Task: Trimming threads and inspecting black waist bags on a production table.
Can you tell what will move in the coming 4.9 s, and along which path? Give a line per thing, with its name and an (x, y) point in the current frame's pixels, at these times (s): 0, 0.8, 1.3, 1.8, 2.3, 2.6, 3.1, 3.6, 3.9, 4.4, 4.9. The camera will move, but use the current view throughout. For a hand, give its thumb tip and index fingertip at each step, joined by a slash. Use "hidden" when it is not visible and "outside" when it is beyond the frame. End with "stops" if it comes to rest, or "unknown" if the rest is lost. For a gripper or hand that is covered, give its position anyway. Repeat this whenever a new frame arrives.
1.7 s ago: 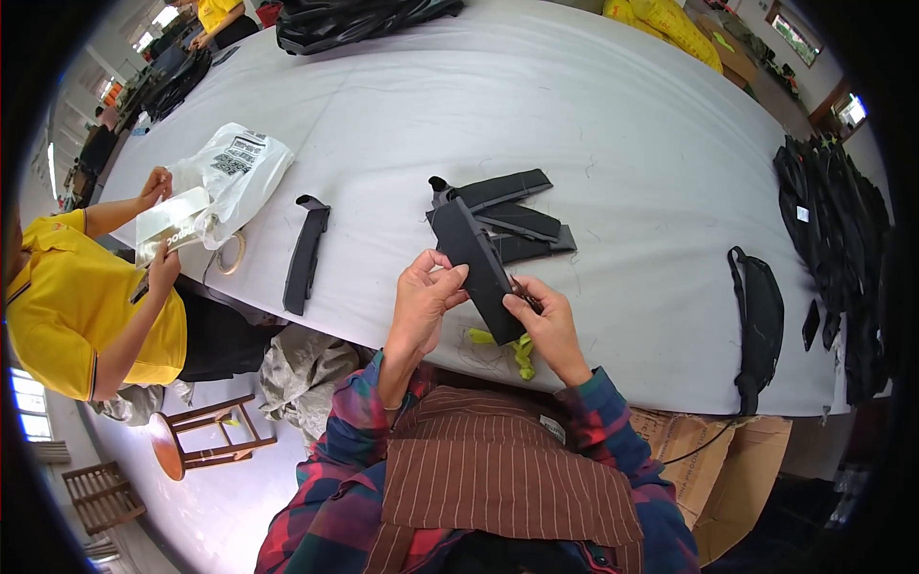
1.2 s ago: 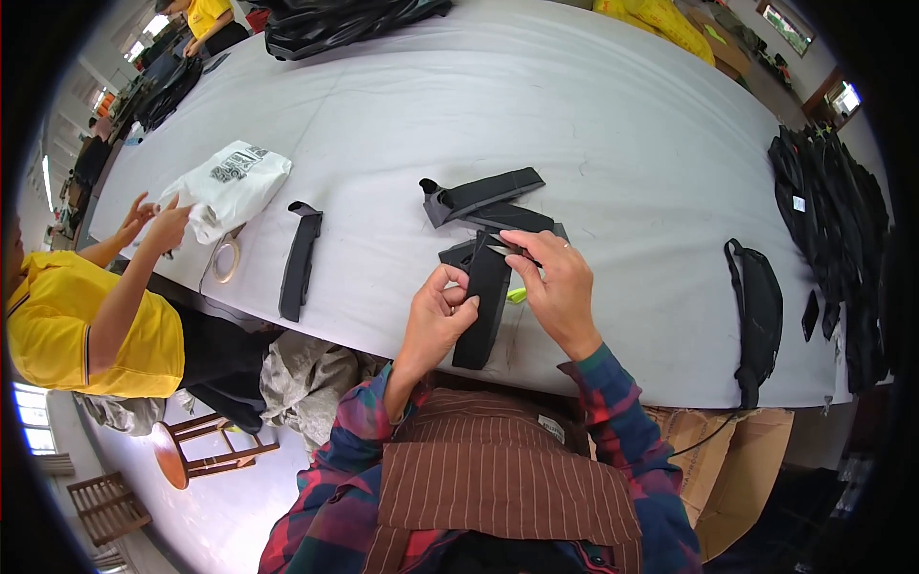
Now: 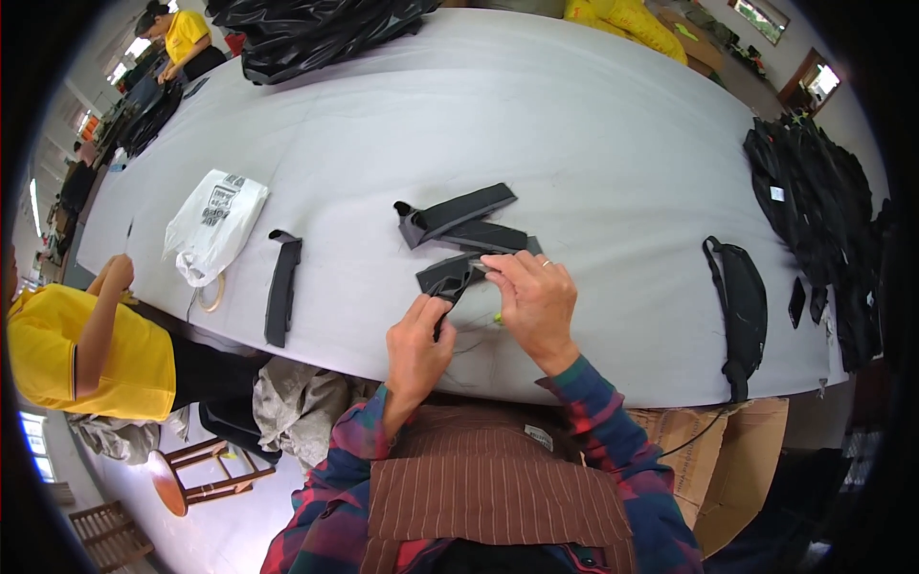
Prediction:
black and gray fabric strap piece: (448, 290) (459, 295) (467, 331) (482, 338) (468, 344) (469, 352) (467, 336) (458, 328) (452, 334) (441, 311) (432, 267)
thread snips with neon yellow ribbon: (492, 268) (505, 272) (498, 279) (514, 281) (481, 313) (507, 295) (480, 359) (534, 263) (674, 131) (702, 89) (522, 250)
left hand: (445, 318)/(447, 308) (450, 320)/(454, 307) (459, 332)/(456, 321) (483, 341)/(474, 308) (471, 332)/(465, 298) (471, 339)/(471, 300) (450, 303)/(456, 290) (441, 302)/(441, 280) (439, 315)/(442, 291) (416, 292)/(422, 265) (409, 260)/(411, 233)
right hand: (495, 272)/(491, 261) (506, 279)/(501, 267) (493, 277)/(489, 261) (500, 285)/(493, 271) (485, 315)/(485, 303) (495, 303)/(499, 290) (485, 344)/(475, 337) (514, 264)/(513, 233) (670, 126)/(688, 110) (703, 86)/(723, 77) (515, 253)/(510, 238)

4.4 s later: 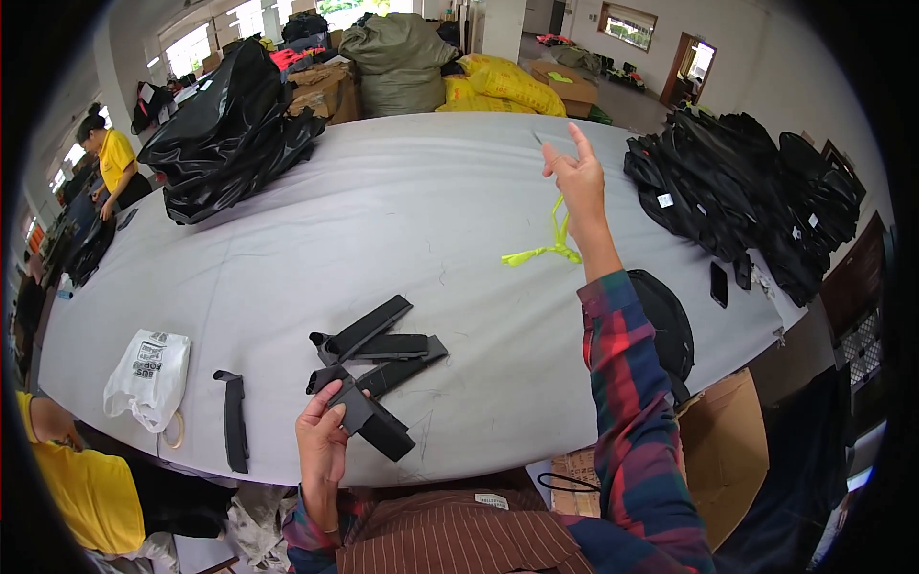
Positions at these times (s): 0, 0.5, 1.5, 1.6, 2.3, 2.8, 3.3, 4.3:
black and gray fabric strap piece: (368, 418) (349, 383) (361, 403) (361, 403) (350, 400) (328, 403) (333, 403) (348, 407)
thread snips with neon yellow ribbon: (546, 149) (411, 353) (362, 400) (362, 400) (409, 379) (403, 404) (399, 406) (387, 408)
left hand: (342, 406)/(342, 383) (329, 382)/(325, 358) (363, 412)/(348, 372) (364, 413)/(351, 374) (321, 406)/(328, 371) (335, 406)/(321, 393) (355, 419)/(324, 396) (379, 432)/(342, 399)
right hand: (543, 148)/(565, 127) (406, 358)/(399, 346) (368, 402)/(366, 392) (368, 401)/(366, 392) (395, 383)/(394, 372) (397, 407)/(401, 399) (397, 410)/(400, 402) (387, 407)/(388, 405)

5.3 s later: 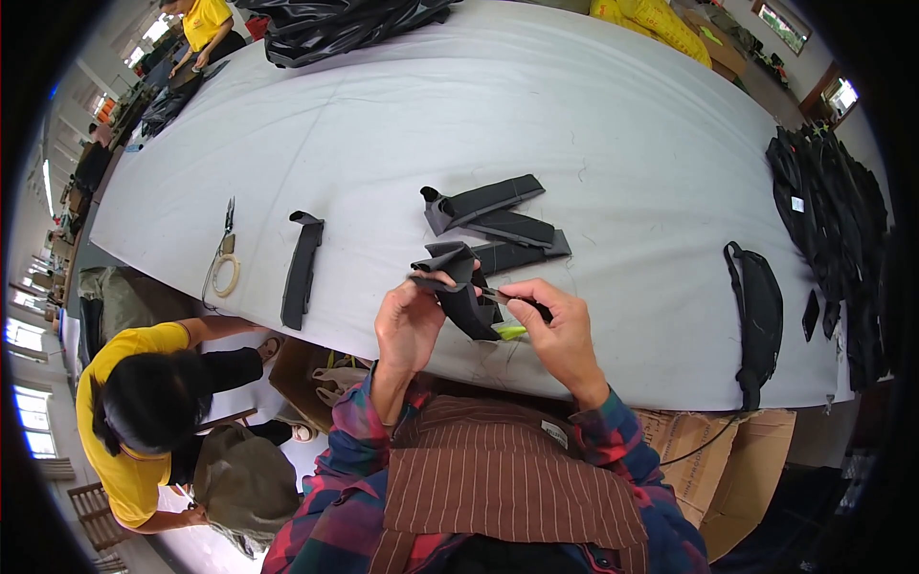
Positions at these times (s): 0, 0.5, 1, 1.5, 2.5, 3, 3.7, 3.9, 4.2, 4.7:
black and gray fabric strap piece: (459, 291) (461, 294) (465, 298) (445, 319) (482, 296) (467, 295) (469, 303) (473, 300) (456, 265) (452, 263)
thread snips with neon yellow ribbon: (514, 301) (514, 301) (511, 302) (520, 309) (517, 312) (527, 278) (523, 274) (524, 273) (555, 276) (482, 301)
left hand: (412, 276)/(444, 288) (466, 306)/(459, 260) (474, 311)/(469, 265) (454, 334)/(447, 288) (466, 276)/(478, 274) (453, 272)/(463, 273) (453, 275)/(464, 279) (457, 287)/(467, 283) (449, 297)/(445, 277) (455, 297)/(445, 287)
right hand: (516, 303)/(508, 292) (512, 301)/(504, 296) (515, 304)/(511, 293) (505, 321)/(507, 295) (518, 303)/(496, 286) (517, 285)/(516, 261) (531, 278)/(512, 265) (532, 276)/(522, 262) (538, 280)/(535, 258) (486, 305)/(486, 291)

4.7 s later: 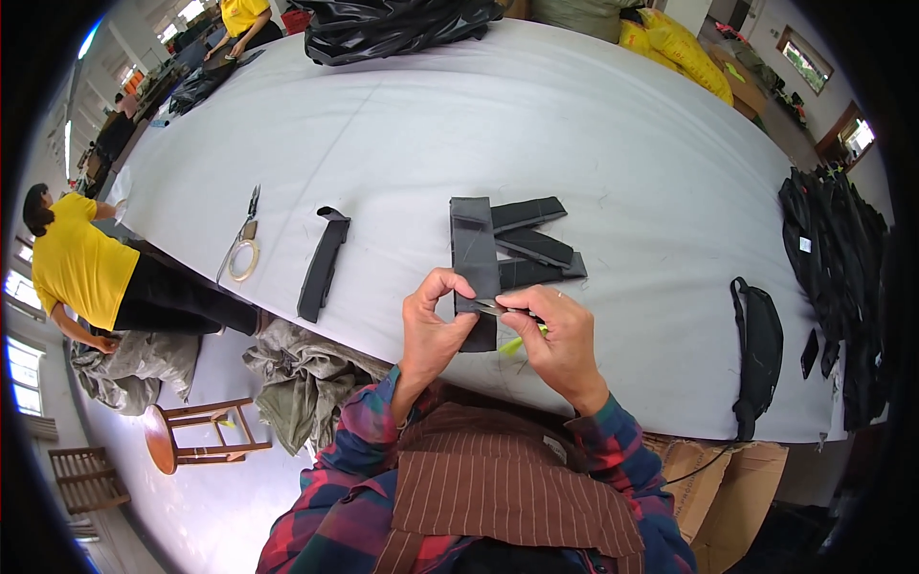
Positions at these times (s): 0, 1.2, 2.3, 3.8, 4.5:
black and gray fabric strap piece: (475, 273) (475, 275) (477, 279) (495, 295) (522, 318)
thread snips with neon yellow ribbon: (503, 310) (506, 335) (521, 294) (507, 310) (559, 259)
left hand: (475, 305)/(467, 294) (460, 289)/(472, 278) (476, 303)/(475, 291) (493, 325)/(497, 310) (514, 363)/(513, 347)
right hand: (506, 315)/(508, 301) (495, 334)/(494, 322) (516, 300)/(517, 283) (504, 315)/(508, 304) (539, 259)/(548, 252)

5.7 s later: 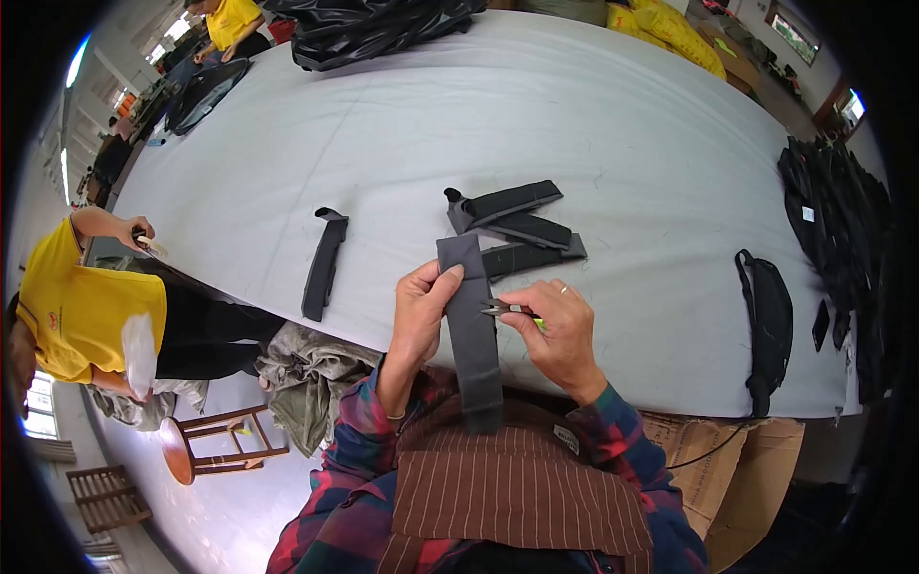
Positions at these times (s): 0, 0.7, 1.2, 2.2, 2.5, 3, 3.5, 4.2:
black and gray fabric strap piece: (472, 330) (472, 351) (477, 352) (480, 371) (482, 378) (478, 382) (485, 380) (496, 376)
thread snips with neon yellow ribbon: (507, 309) (480, 324) (474, 328) (506, 348) (532, 336) (531, 351) (526, 355) (537, 346)
left hand: (458, 267)/(470, 271) (433, 259)/(488, 258) (443, 265)/(496, 257) (467, 295)/(496, 291) (463, 333)/(480, 294) (491, 365)/(490, 322) (503, 368)/(495, 323) (509, 358)/(502, 318)
right hand: (507, 315)/(508, 301) (485, 332)/(481, 314) (480, 332)/(479, 317) (480, 354)/(498, 305) (505, 330)/(505, 312) (505, 347)/(510, 348) (510, 359)/(517, 356) (515, 348)/(521, 354)

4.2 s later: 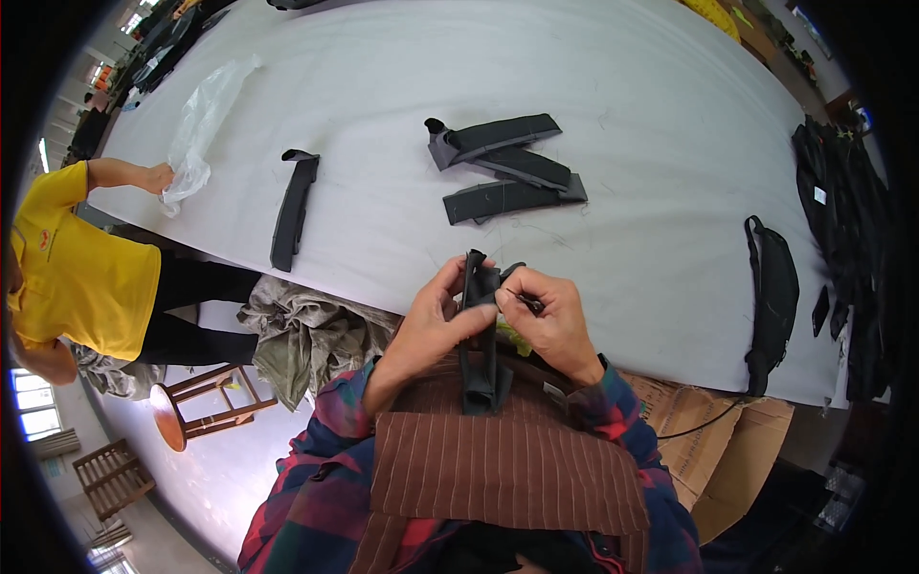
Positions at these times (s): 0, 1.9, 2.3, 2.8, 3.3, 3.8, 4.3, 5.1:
black and gray fabric strap piece: (480, 333) (462, 272) (459, 272) (474, 259) (459, 263) (469, 275) (467, 274) (459, 268)
thread snips with neon yellow ribbon: (527, 300) (548, 243) (514, 262) (534, 226) (533, 250) (511, 286) (506, 290) (499, 277)
left hand: (495, 313)/(488, 265) (485, 288)/(466, 248) (481, 278)/(461, 240) (486, 271)/(469, 236) (475, 247)/(463, 223) (479, 259)/(481, 230) (479, 259)/(480, 228) (459, 268)/(460, 228)
right hand: (502, 301)/(509, 308) (529, 237)/(531, 235) (510, 272)/(514, 249) (514, 219)/(519, 223) (522, 257)/(529, 241) (506, 293)/(511, 284) (510, 295)/(511, 287) (489, 294)/(488, 280)

